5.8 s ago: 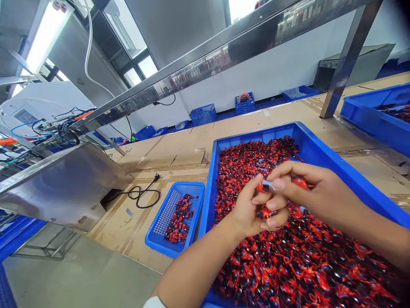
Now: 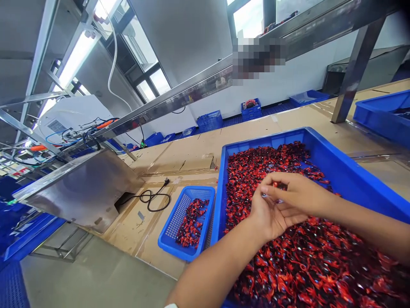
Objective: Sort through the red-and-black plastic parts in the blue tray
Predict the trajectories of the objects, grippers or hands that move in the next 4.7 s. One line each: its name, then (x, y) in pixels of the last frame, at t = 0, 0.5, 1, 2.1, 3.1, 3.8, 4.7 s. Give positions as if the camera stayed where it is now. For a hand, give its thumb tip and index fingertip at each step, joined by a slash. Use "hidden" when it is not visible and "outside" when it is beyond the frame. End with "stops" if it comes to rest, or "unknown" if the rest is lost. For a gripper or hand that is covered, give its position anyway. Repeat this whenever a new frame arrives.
small bunch of red-and-black plastic parts: (279, 188) (268, 190) (285, 161) (275, 176) (278, 174) (267, 179) (269, 181)
left hand: (267, 185)/(296, 193) (264, 183)/(281, 189) (287, 181)/(273, 199) (276, 171)/(271, 173) (281, 183)/(275, 180) (262, 164)/(269, 177) (270, 192)/(265, 178)

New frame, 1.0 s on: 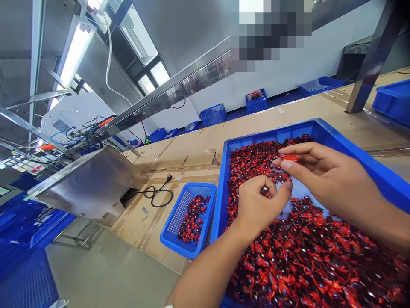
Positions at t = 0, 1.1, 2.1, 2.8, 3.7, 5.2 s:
small bunch of red-and-black plastic parts: (289, 158) (278, 174) (281, 173) (269, 178) stops
left hand: (291, 180)/(275, 199) (279, 169)/(274, 170) (284, 183)/(278, 179) (263, 162)/(272, 175) (272, 191)/(267, 176) (267, 162)/(273, 170)
right hand: (279, 162)/(278, 154) (282, 168)/(285, 162) (278, 174)/(266, 169) (272, 171)/(276, 176) (274, 178)/(274, 173) (275, 179)/(261, 173)

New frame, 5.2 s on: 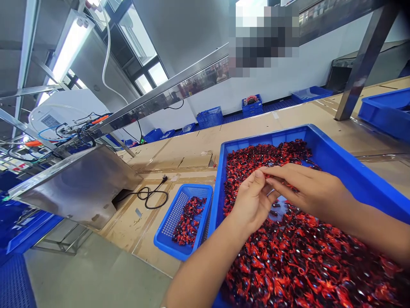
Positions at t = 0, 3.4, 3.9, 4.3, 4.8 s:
handful of red-and-black plastic parts: hidden hidden hidden (278, 221) (261, 234)
left hand: (264, 164)/(270, 172) (213, 242)/(219, 240) (244, 283)/(253, 292) (227, 243)/(255, 255) (248, 227)/(281, 224)
right hand: (272, 181)/(258, 174) (249, 230)/(257, 222) unknown

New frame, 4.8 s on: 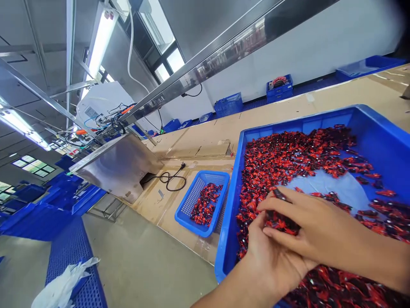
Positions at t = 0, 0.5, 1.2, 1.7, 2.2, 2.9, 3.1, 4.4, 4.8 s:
handful of red-and-black plastic parts: (281, 221) (287, 228) (324, 239) (330, 231) (330, 223) (293, 187) (295, 188) (339, 217) (326, 207)
few red-and-black plastic parts: hidden hidden hidden hidden hidden (339, 153) (337, 156) (348, 144) (214, 183)
left hand: (265, 213)/(306, 213) (280, 194)/(310, 204) (312, 191)/(340, 216) (312, 194)/(370, 225) (318, 184)/(375, 210) (280, 172)/(310, 175) (281, 171)/(308, 174) (326, 194)/(362, 210) unknown

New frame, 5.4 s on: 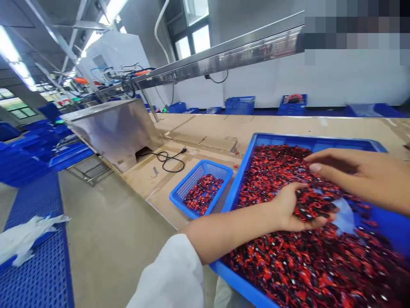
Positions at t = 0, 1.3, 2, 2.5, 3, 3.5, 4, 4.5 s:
handful of red-and-black plastic parts: (313, 205) (310, 217) (311, 215) (311, 214) (312, 215) (316, 216) (314, 215) (311, 214)
few red-and-black plastic parts: hidden hidden (357, 190) (342, 190) (359, 174) (392, 177) (401, 181) (384, 175)
left hand: (312, 187)/(333, 200) (306, 196)/(329, 211) (304, 194)/(330, 208) (314, 192)/(327, 207) (314, 192)/(327, 206) (319, 191)/(332, 207) (311, 193)/(331, 207) (312, 192)/(329, 207)
right hand: (311, 173)/(306, 166) (319, 178)/(326, 199) (329, 167)/(333, 181) (331, 179)/(317, 174) (342, 171)/(338, 148) (363, 175)/(371, 151) (373, 178)/(380, 159) (358, 174)/(351, 156)

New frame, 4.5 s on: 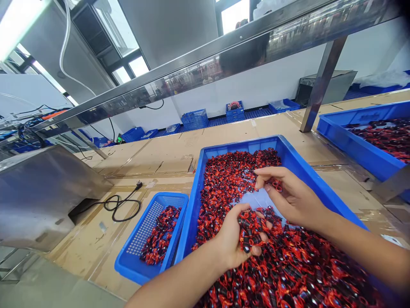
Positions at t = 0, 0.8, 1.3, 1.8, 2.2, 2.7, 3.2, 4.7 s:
handful of red-and-black plastic parts: (252, 229) (265, 231) (264, 221) (246, 212) (234, 212) (234, 210) (238, 211) (235, 215)
few red-and-black plastic parts: (275, 183) (255, 186) hidden hidden hidden hidden hidden hidden
left hand: (248, 204)/(261, 217) (261, 215)/(272, 224) (258, 213)/(271, 217) (236, 195)/(248, 204) (225, 193)/(232, 203) (227, 194)/(236, 200) (229, 196)/(241, 200) (229, 193)/(237, 202)
right hand: (264, 184)/(253, 173) (240, 177)/(238, 177) (146, 189)/(154, 185) (231, 224)/(217, 203) (228, 214)/(220, 205) (236, 201)/(237, 194) (240, 199)/(235, 189) (231, 203)/(232, 199)

